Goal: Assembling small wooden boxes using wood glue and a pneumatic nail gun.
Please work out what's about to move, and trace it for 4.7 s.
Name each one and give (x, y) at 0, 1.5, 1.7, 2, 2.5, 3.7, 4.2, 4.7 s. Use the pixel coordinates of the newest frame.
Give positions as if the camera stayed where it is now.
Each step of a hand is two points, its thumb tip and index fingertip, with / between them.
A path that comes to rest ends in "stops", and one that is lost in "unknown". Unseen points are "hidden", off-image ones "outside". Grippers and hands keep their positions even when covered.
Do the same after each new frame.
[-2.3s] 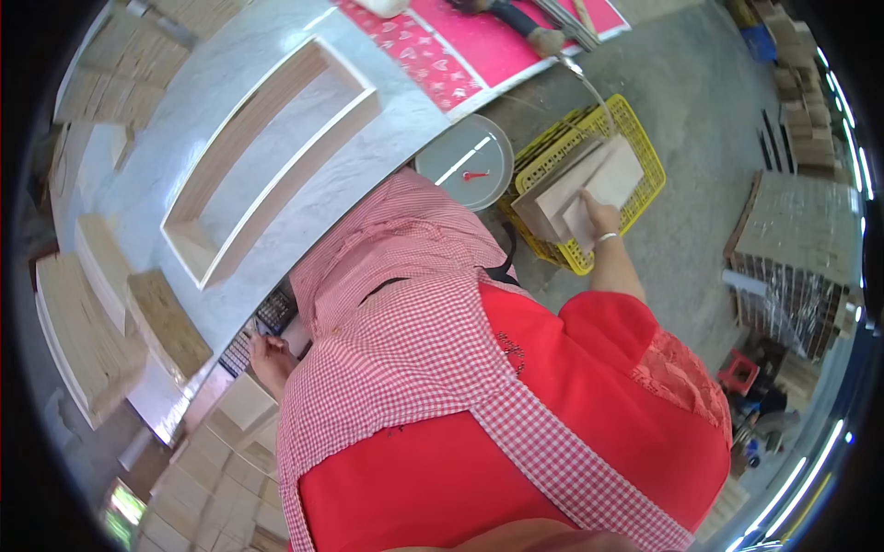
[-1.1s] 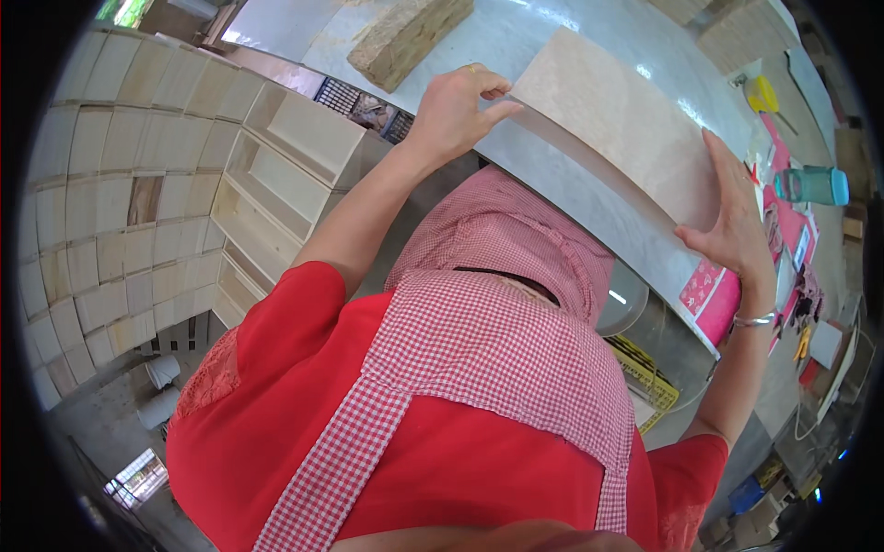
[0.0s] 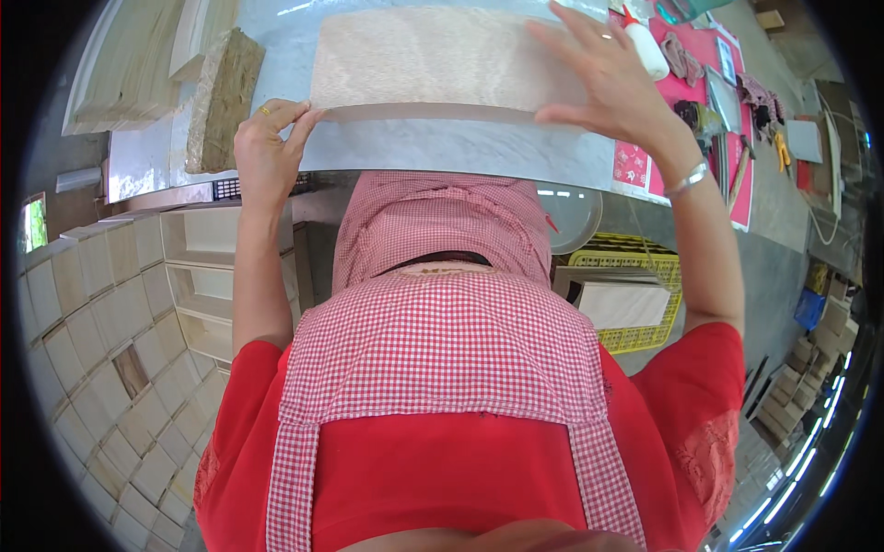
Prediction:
thin plywood panel: (442, 58) (407, 51) (408, 49) (404, 54) (403, 61) (490, 60) (457, 66) (422, 60)
rectangular wooden box frame: (435, 113) (466, 106) (472, 106) (476, 108) (476, 106) (491, 123) (469, 127) (422, 102)
pneumatic nail gun: (698, 127) (698, 127) (702, 128) (724, 148) (694, 155) (630, 125) (622, 122) (482, 107)
right hand: (559, 95)/(547, 26) (689, 173)/(718, 154) (698, 163)/(716, 153) (710, 168)/(714, 172) (682, 174)/(690, 172) (617, 157)/(634, 153) (616, 167)/(629, 139) (494, 160)/(512, 124)

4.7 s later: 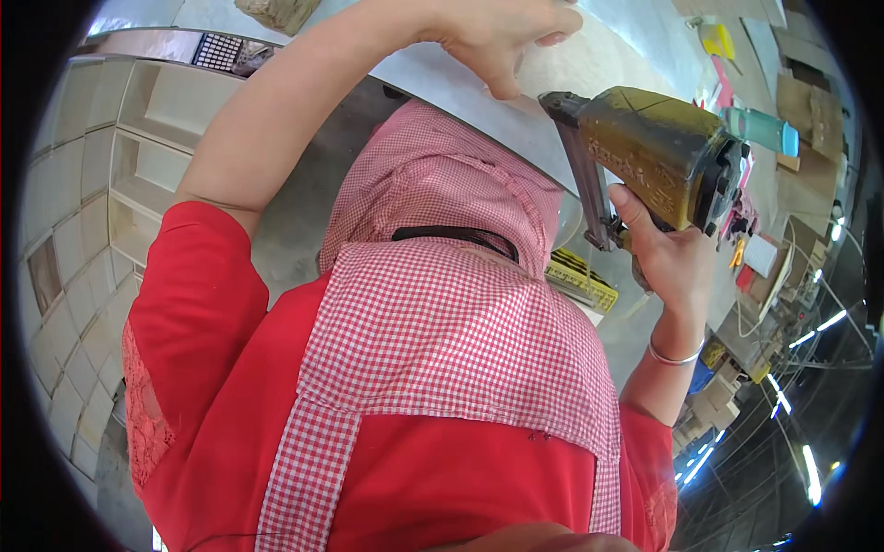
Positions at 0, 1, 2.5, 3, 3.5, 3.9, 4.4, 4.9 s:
thin plywood panel: (601, 69) (620, 58) (609, 122) (588, 85) (604, 108) (598, 108) (643, 130) (643, 129)
rectangular wooden box frame: (552, 90) (570, 54) (563, 116) (568, 117) (590, 126) (584, 125) (627, 143) (626, 144)
pneumatic nail gun: (646, 159) (705, 219) (683, 256) (707, 242) (706, 252) (703, 252) (693, 240) (702, 237)
left hand: (504, 92)/(540, 35) (556, 195)/(564, 138) outside (494, 24)/(443, 3) (558, 125)/(590, 66) (563, 126)/(589, 70) (604, 159)/(625, 105) (607, 142)/(654, 81)
right hand: (614, 193)/(634, 171) (678, 241)/(703, 223) (659, 273)/(678, 256) (687, 248)/(696, 246) (685, 261)/(691, 260) (683, 260)/(688, 260) (672, 252)/(680, 243) (681, 247)/(691, 239)

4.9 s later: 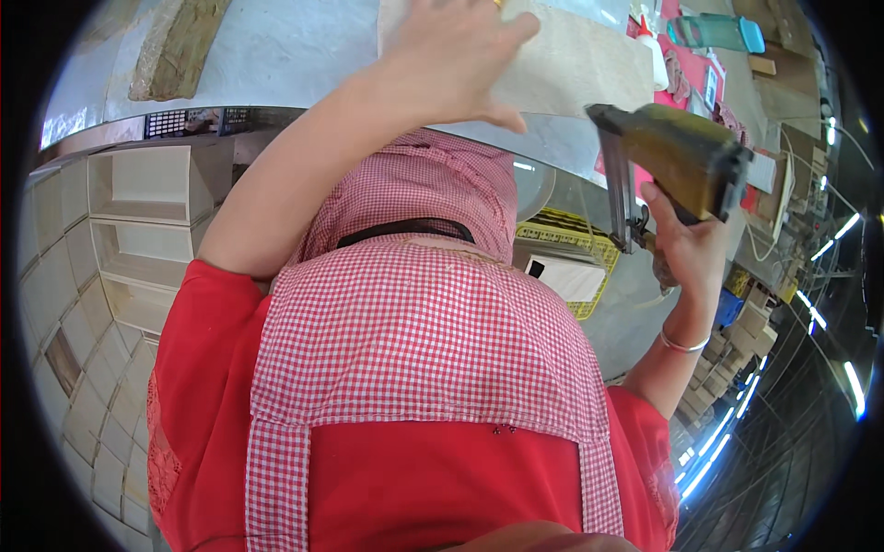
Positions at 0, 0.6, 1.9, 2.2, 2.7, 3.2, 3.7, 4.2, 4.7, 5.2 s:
thin plywood panel: (552, 58) (528, 45) (513, 39) (521, 53) (494, 67) (358, 78) (367, 67) (184, 339) (193, 336) (184, 317)
rectangular wooden box frame: (539, 80) (503, 51) (458, 81) (467, 95) (428, 82) (343, 88) (365, 66) (178, 373) (192, 349) (184, 328)
pneumatic nail gun: (673, 163) (620, 153) (625, 105) (635, 123) (658, 119) (675, 157) (650, 125) hidden hidden hidden
left hand: (521, 85)/(542, 0) (459, 107)/outside (476, 138)/(446, 5) (486, 147)/(458, 11) (450, 131)/(413, 8) (284, 125)/(332, 130) (355, 81)/(330, 62) (201, 378)/(186, 363) (208, 356)/(205, 357) (193, 336)/(190, 337)
right hand: (649, 180)/(662, 169) (576, 201)/(602, 159) (575, 148)/(594, 123) (579, 175)/(603, 147) (607, 155)/(628, 143) (660, 183)/(683, 166) (638, 139)/(661, 133) (641, 86)/(656, 80) (591, 71)/(611, 51) (578, 76)/(601, 55)

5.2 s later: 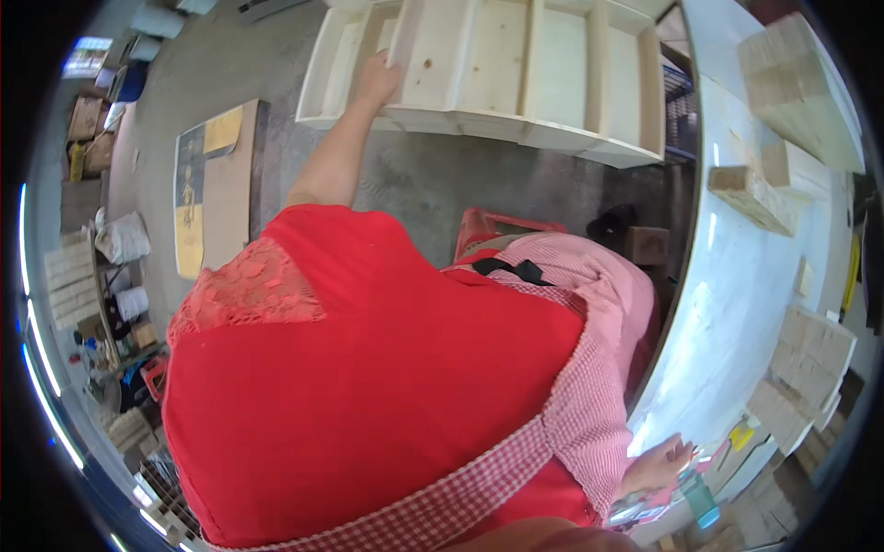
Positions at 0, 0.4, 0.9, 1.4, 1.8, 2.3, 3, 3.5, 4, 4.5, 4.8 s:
rectangular wooden box frame: (431, 58) (454, 31) (454, 31) (454, 31) hidden hidden hidden hidden hidden hidden hidden
rough chipboard block: (753, 200) (753, 200) (769, 209) (767, 219) hidden hidden (790, 255) stops
thin stack of small wooden boards: (802, 276) (802, 276) (802, 276) (802, 276) (802, 276) (789, 271) hidden (852, 342) (854, 324) (855, 320) (850, 335)
thick stack of small wooden boards: hidden (841, 351) (841, 351) (841, 351) (841, 351) (841, 351) (841, 351) (841, 351) (834, 332) (835, 331) (833, 366)
left hand: (402, 62)/(396, 55) (514, 48)/(519, 35) (747, 210)/(763, 176) (779, 219)/(779, 185) (809, 271)/(805, 240) (789, 273)/(789, 253) unknown
right hand: (681, 436)/(689, 442) (659, 421)/(674, 424) (641, 417)/(654, 419) (653, 406)/(661, 406) (653, 417)/(661, 417) (676, 418)/(687, 420) (789, 375)/(797, 384) (814, 337)/(813, 355) (832, 361)/(818, 335) (838, 346)/(817, 335) (832, 376)/(826, 364)

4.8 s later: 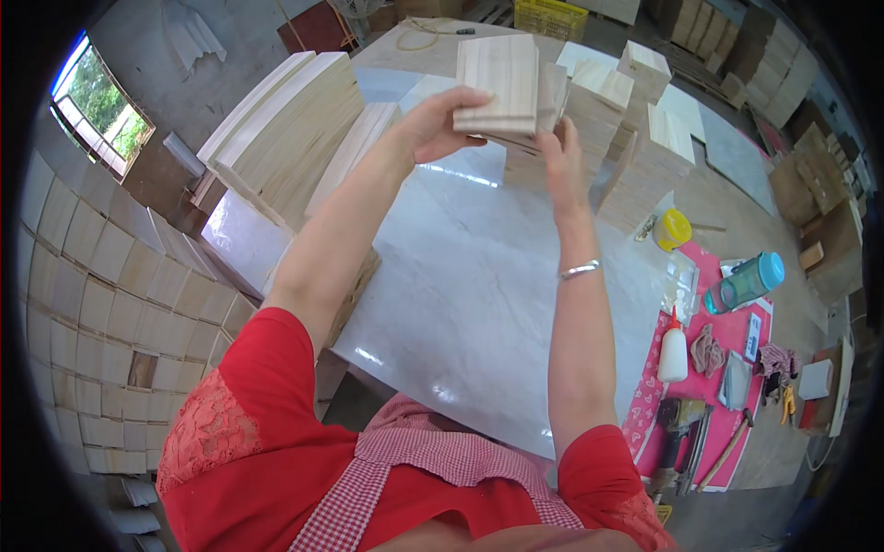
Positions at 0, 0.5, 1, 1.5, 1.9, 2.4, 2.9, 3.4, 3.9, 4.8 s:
thin stack of small wooden boards: (496, 86) (528, 343) (538, 378) (529, 391) (534, 388) (535, 386) (536, 383) (533, 385) (529, 395) (519, 404)
thick stack of small wooden boards: (541, 110) (562, 286) (552, 324) (549, 344) (553, 337) (549, 338) (552, 339) (553, 339) (552, 348) (550, 362)
left hand: (481, 93)/(496, 92) (528, 371)/(526, 264) (534, 401)/(530, 289) unknown
right hand: (544, 120)/(554, 115) (617, 317)/(583, 283) (616, 354)/(593, 307) (603, 340)/(586, 309) (610, 338)/(593, 292) (621, 361)/(602, 305) (622, 351)/(603, 298) (628, 317)/(598, 278) (608, 356)/(600, 310) (585, 397)/(610, 351)

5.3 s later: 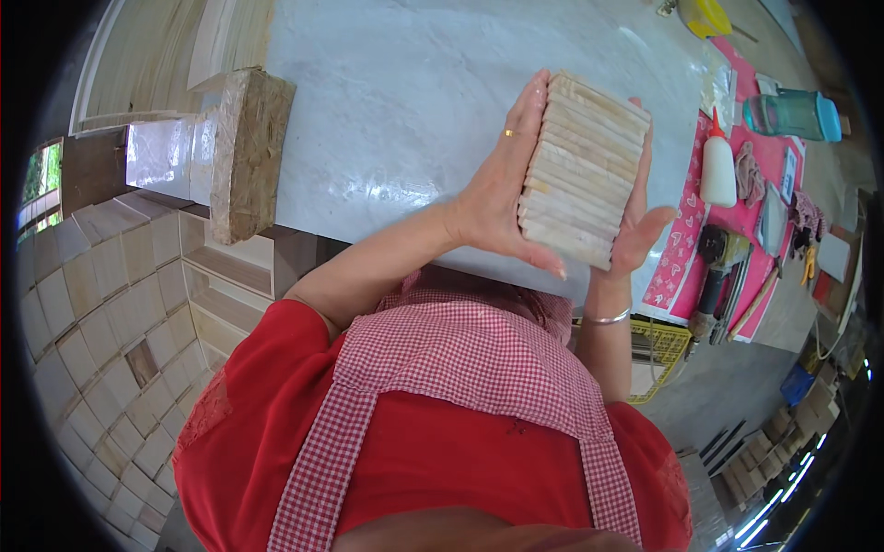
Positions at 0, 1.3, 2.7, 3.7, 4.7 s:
thin stack of small wooden boards: (566, 239) (569, 201) (576, 206) (572, 209) (570, 210)
thick stack of small wooden boards: (586, 161) (584, 137) (591, 142) stops
white glue bottle with red nozzle: (718, 168) (718, 168) (773, 148) (691, 114) (702, 133)
left hand: (558, 278)/(539, 85) (562, 233)/(544, 74) stops
right hand: (684, 210)/(639, 112) (677, 175)/(628, 106) (762, 159)/(780, 140) (693, 111)/(728, 78) (710, 129)/(741, 100)

